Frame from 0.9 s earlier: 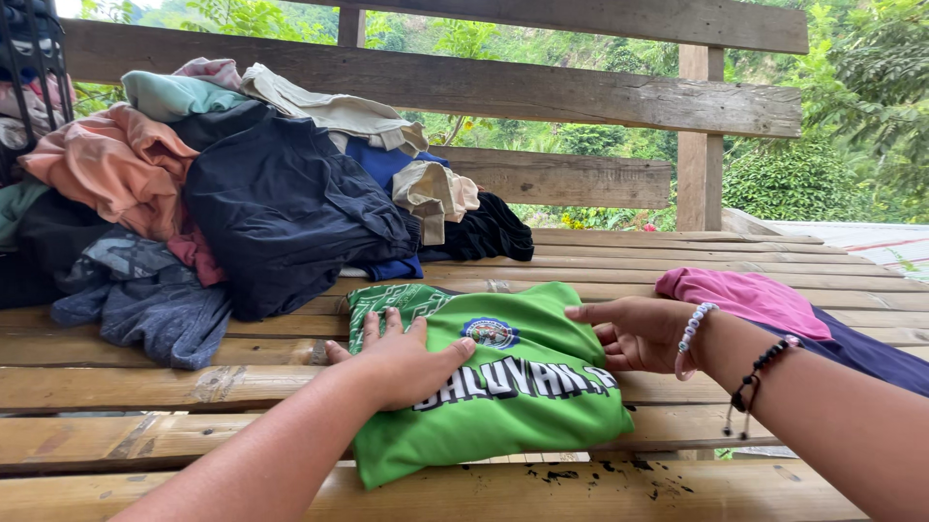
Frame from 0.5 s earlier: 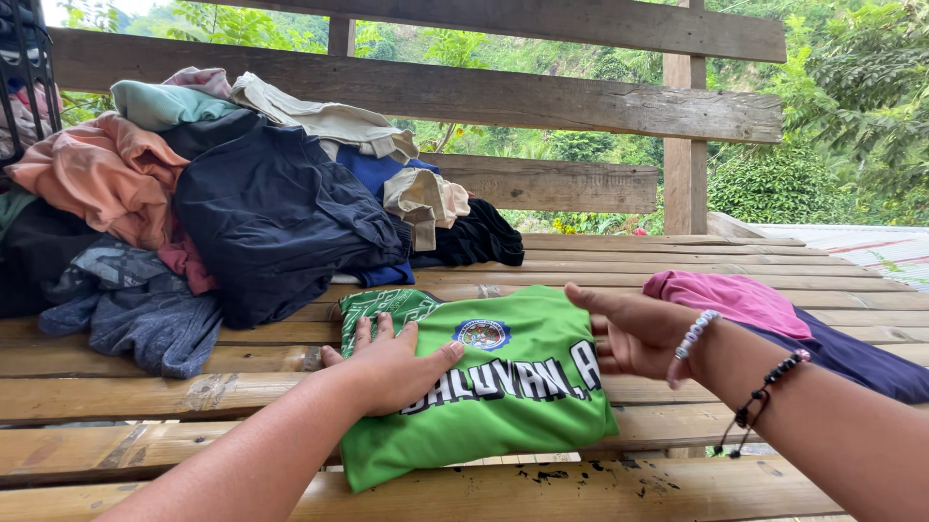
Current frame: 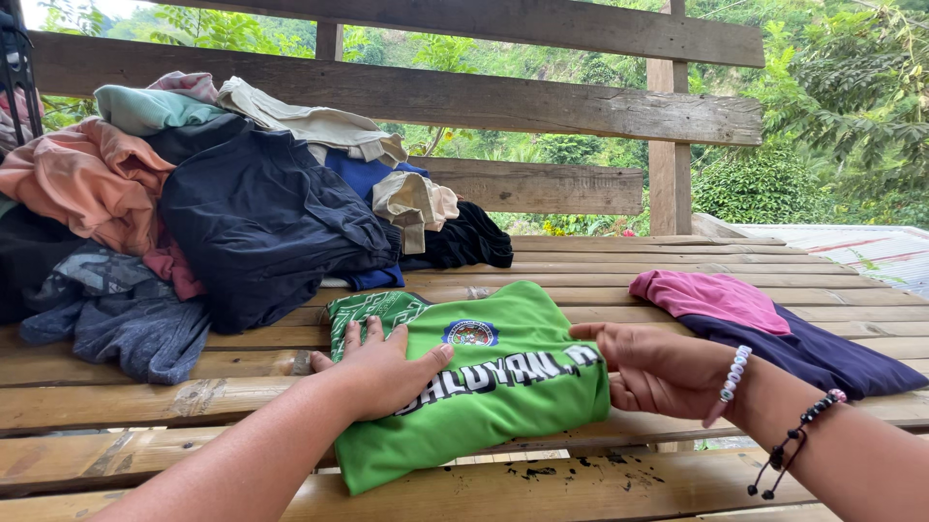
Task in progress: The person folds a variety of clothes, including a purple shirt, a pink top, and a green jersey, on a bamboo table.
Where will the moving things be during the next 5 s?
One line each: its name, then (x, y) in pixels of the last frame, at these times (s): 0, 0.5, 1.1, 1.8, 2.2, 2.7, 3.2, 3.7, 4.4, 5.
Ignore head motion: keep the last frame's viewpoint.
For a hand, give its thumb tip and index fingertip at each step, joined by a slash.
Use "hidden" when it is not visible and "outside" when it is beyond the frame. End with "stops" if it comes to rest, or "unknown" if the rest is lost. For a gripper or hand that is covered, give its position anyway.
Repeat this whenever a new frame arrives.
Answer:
green jersey with white lettering: (467, 377) (467, 378) (471, 381) (467, 388) (507, 383) (533, 388) (542, 389) (549, 392) (578, 374) (697, 314)
left hand: (450, 351)/(399, 326) (452, 352)/(398, 326) (462, 366)/(419, 328) (493, 392)/(449, 340) (398, 319)/(352, 329) (404, 296)/(391, 303) (469, 348)/(421, 365) (474, 314)/(485, 333) (505, 313)/(508, 326) (647, 319)/(642, 321)
right hand: (603, 324)/(571, 337) (621, 429)/(563, 357) (637, 430)/(596, 380) (486, 381)/(472, 348) (541, 382)/(528, 348) (571, 394)/(554, 358) (589, 349)/(621, 360) (597, 318)/(588, 341) (637, 348)/(617, 306) (749, 288)/(768, 249)

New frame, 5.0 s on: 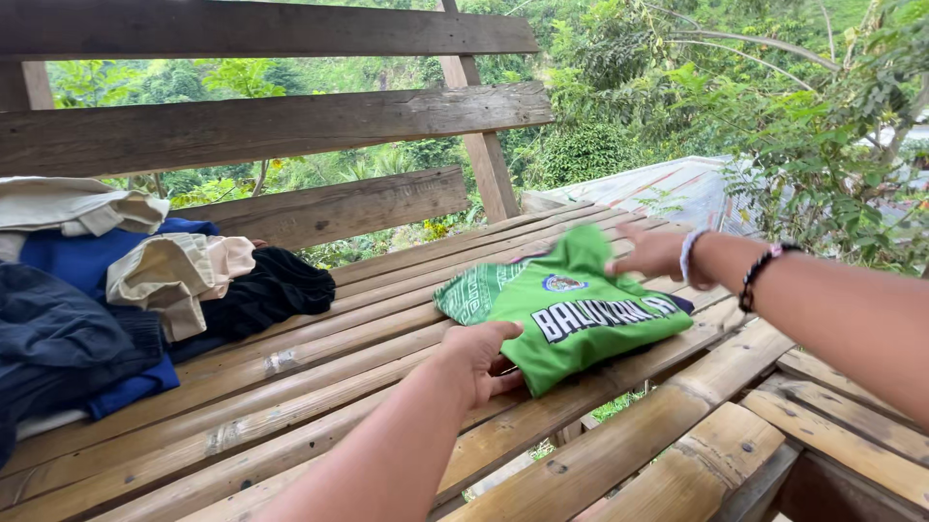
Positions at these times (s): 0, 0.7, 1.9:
green jersey with white lettering: (569, 307) (601, 302) (497, 229)
left hand: (519, 325)/(516, 327) (575, 326)/(571, 322) (434, 194)/(452, 194)
right hand: (612, 272)/(623, 229) (669, 284)/(681, 268) (563, 243)/(555, 199)

